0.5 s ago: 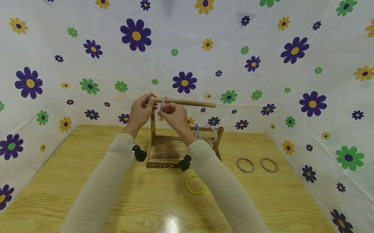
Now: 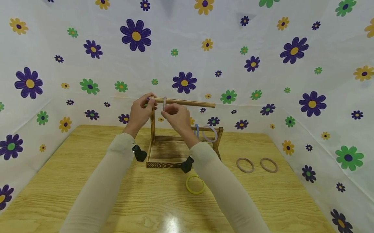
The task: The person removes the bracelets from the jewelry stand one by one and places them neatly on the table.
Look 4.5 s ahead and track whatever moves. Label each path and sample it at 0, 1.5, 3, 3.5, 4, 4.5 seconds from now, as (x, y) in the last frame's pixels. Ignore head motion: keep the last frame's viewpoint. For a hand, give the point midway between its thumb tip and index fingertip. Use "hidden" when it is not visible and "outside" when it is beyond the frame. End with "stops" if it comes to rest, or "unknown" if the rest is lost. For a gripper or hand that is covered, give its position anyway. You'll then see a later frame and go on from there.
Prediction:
pale pink translucent bracelet: (165, 106) (175, 106) (189, 106) (195, 107) (200, 108) (207, 109)
right hand: (165, 111) (176, 110) (190, 109) (196, 110) (201, 110) (207, 111)

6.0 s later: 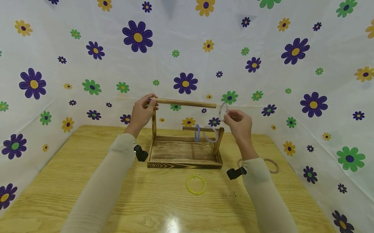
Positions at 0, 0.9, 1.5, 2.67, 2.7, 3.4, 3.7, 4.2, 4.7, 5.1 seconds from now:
pale pink translucent bracelet: (223, 113) (234, 124) (234, 133) (226, 154) (225, 155) (222, 164) (221, 167) (220, 172) (219, 176) (218, 178)
right hand: (225, 114) (237, 123) (240, 129) (229, 146) (229, 146) (223, 154) (222, 157) (220, 162) (219, 165) (217, 167)

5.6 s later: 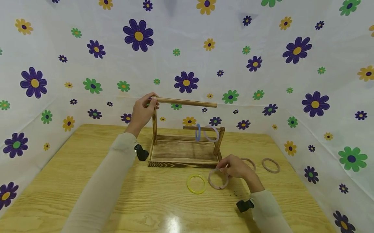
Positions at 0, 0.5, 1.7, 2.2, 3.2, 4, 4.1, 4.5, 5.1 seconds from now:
right hand: (218, 168) (218, 170) (220, 174) (220, 174) (220, 175) (213, 148) (212, 145) (206, 135) (202, 129)

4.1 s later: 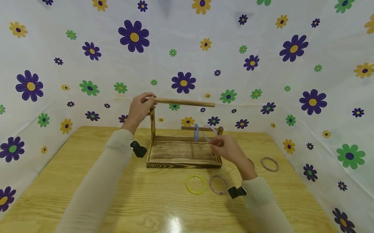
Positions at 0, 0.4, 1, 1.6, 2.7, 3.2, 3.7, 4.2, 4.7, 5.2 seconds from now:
blue bracelet: (196, 133) (196, 133) (196, 133) (196, 133) (190, 133) (188, 134) (186, 133) (184, 133) (182, 134) (181, 135)
right hand: (210, 145) (204, 135) (200, 129) (196, 128) (193, 129) (189, 129) (188, 129) (186, 129) stops

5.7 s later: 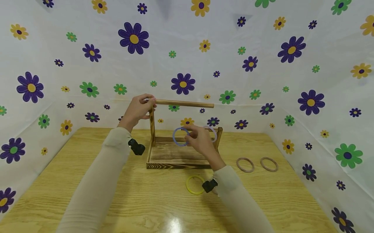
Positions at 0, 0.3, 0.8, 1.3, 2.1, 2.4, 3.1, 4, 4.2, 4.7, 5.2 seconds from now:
blue bracelet: (181, 137) (182, 138) (187, 141) (191, 146) (204, 153) (208, 155) (216, 159) (232, 167) (234, 170) (239, 176) (241, 180)
right hand: (184, 131) (186, 132) (191, 135) (195, 139) (207, 145) (210, 146) (218, 151) (232, 159) (234, 162) (239, 167) (240, 171)

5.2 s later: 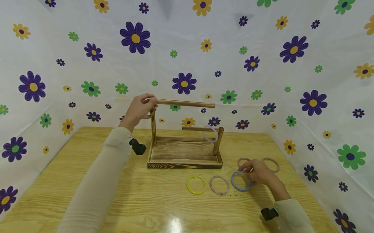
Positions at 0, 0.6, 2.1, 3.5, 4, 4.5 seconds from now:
right hand: (241, 171) (239, 175) (240, 177) (225, 144) (219, 134) (214, 133)

